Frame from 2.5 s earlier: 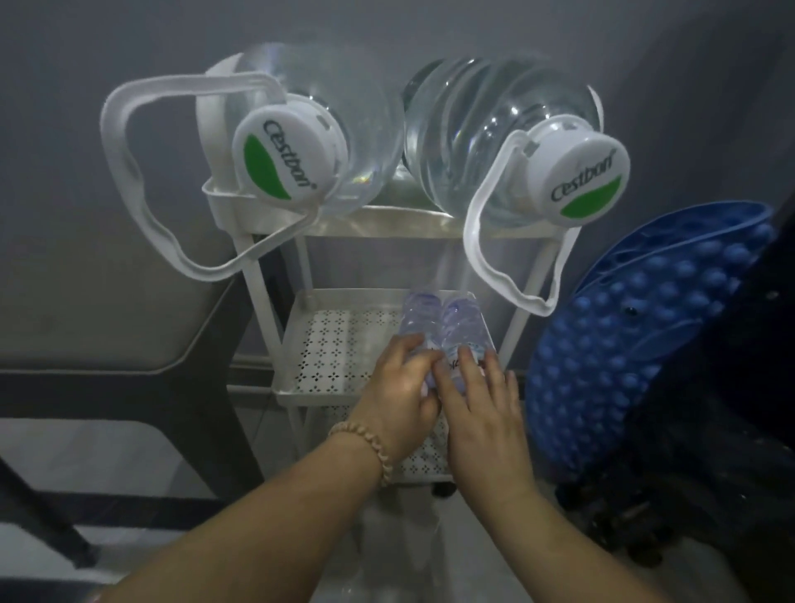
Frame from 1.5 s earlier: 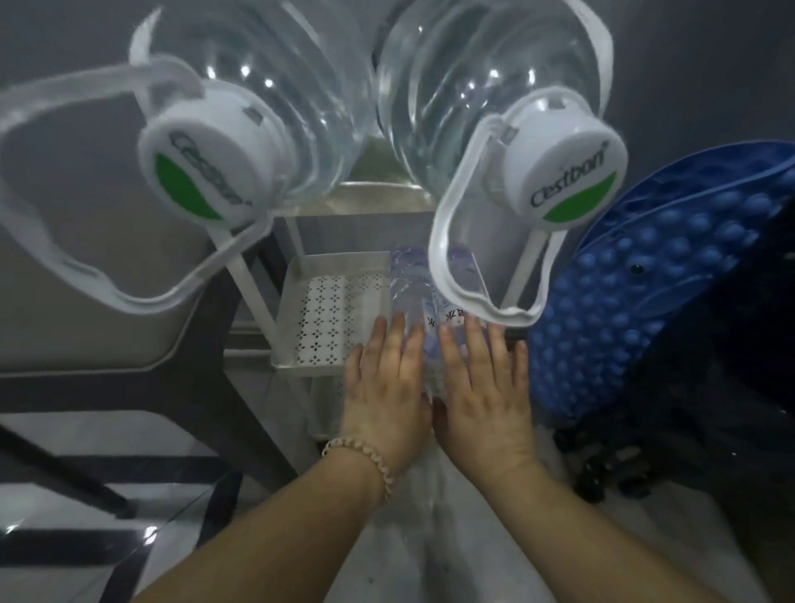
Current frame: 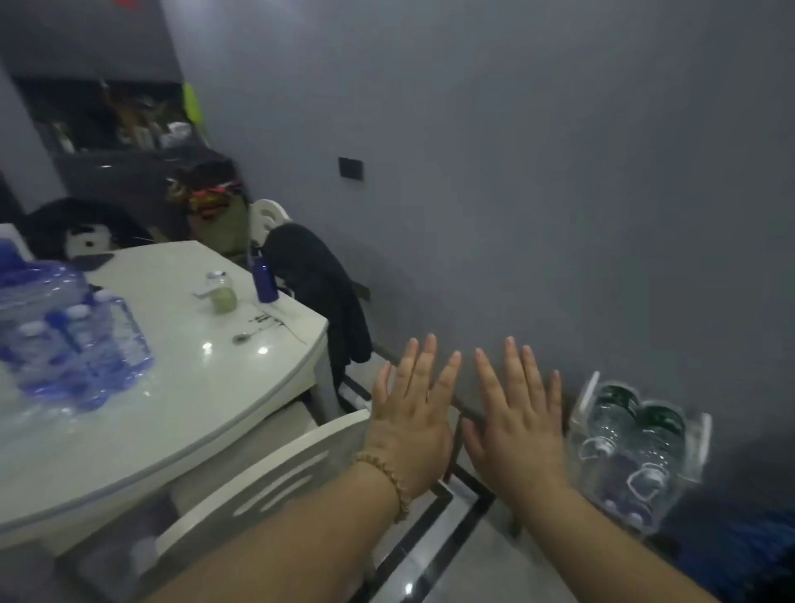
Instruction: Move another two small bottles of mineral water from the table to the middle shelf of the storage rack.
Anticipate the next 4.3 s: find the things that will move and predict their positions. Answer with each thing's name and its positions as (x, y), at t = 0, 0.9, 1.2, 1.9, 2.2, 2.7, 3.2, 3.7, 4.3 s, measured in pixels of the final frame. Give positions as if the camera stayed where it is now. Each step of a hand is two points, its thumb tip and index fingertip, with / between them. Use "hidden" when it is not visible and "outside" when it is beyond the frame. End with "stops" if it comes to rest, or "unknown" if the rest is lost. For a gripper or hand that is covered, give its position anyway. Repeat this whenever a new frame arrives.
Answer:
small clear mineral water bottle: (52, 366) (52, 366) (52, 366) (52, 366) (39, 384) (16, 416) (28, 440) (33, 436) (40, 427)
small clear mineral water bottle: (97, 349) (97, 349) (97, 349) (97, 349) (85, 348) (75, 408) (79, 436) (84, 430) (76, 439)
left hand: (445, 418)/(448, 346) outside outside (32, 347)/(29, 312) (8, 375)/(20, 346) outside outside outside/(21, 435) outside/(12, 431)
right hand: (461, 426)/(484, 351) outside outside (65, 336)/(46, 302) (56, 364)/(49, 333) (9, 460)/(26, 426) outside/(24, 464) (11, 466)/(37, 437) outside/(10, 454)

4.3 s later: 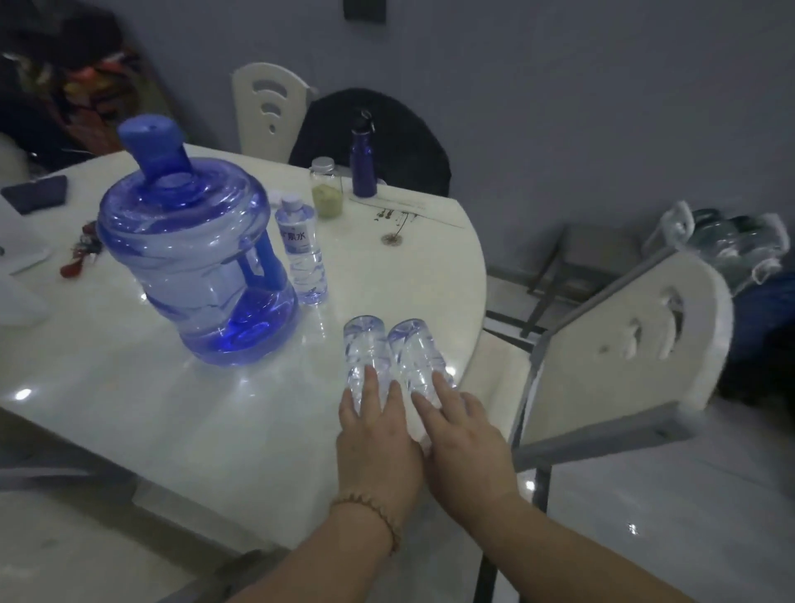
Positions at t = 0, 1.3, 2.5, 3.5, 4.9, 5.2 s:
small clear mineral water bottle: (369, 367) outside (671, 296) (656, 283) stops
small clear mineral water bottle: (420, 366) outside (694, 298) (670, 291) (670, 285) (670, 285)
left hand: (413, 429)/(392, 371) outside (681, 321)/(681, 302) (656, 309)/(664, 294) (656, 300)/(661, 279) (661, 308)/(667, 288)
right hand: (421, 453)/(415, 394) outside (687, 326)/(689, 306) (668, 316)/(669, 297) (652, 311)/(671, 289) (663, 310)/(678, 288)

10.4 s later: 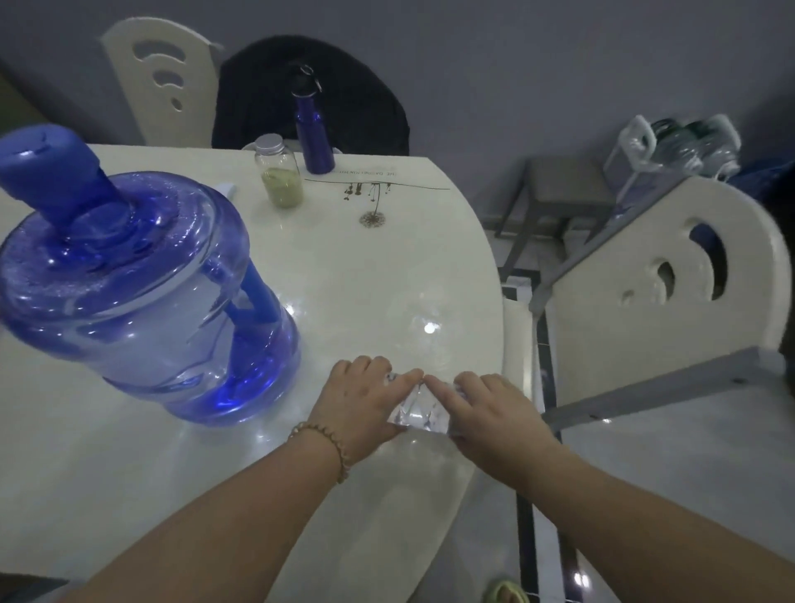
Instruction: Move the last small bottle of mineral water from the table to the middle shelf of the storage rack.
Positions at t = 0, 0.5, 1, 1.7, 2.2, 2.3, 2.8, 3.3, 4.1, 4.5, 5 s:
small clear mineral water bottle: (420, 405) (711, 298) outside outside outside outside (755, 120) (711, 114) (682, 129) (680, 127) (685, 134)
left hand: (413, 421)/(418, 366) (700, 333)/(719, 240) outside outside outside outside (760, 118)/(764, 88) (699, 114)/(711, 78) (678, 137)/(674, 119) (678, 136)/(668, 121) (706, 109)/(708, 83)
right hand: (455, 430)/(430, 371) (768, 367)/outside outside outside outside outside (782, 119)/(775, 90) (719, 107)/(733, 95) (692, 134)/(690, 112) (686, 127)/(688, 112) (722, 102)/(733, 80)

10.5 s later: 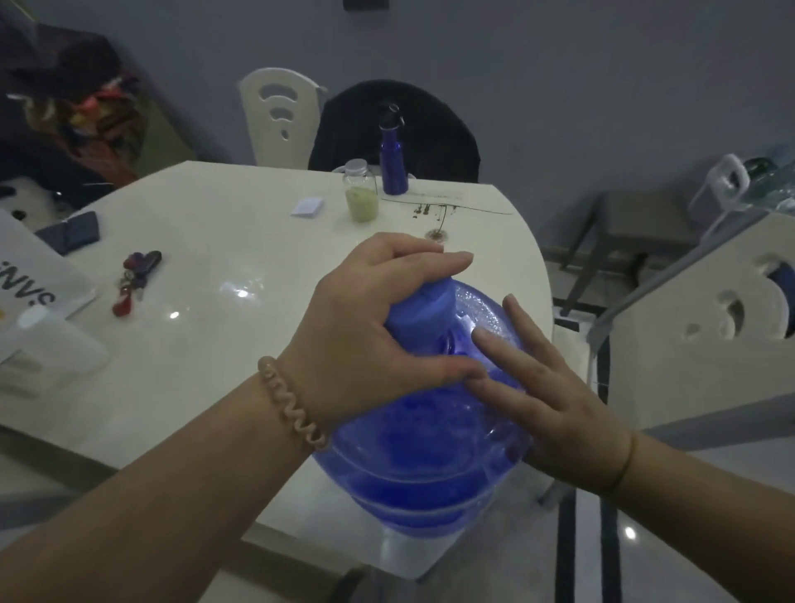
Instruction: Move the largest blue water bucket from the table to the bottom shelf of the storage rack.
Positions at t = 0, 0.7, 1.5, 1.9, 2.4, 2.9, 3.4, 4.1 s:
large blue water jug: (422, 410) (470, 455) outside outside outside outside outside (762, 107)
left hand: (480, 352)/(466, 250) (545, 347)/(548, 289) unknown
right hand: (454, 419)/(461, 360) (513, 464)/(527, 403) outside unknown

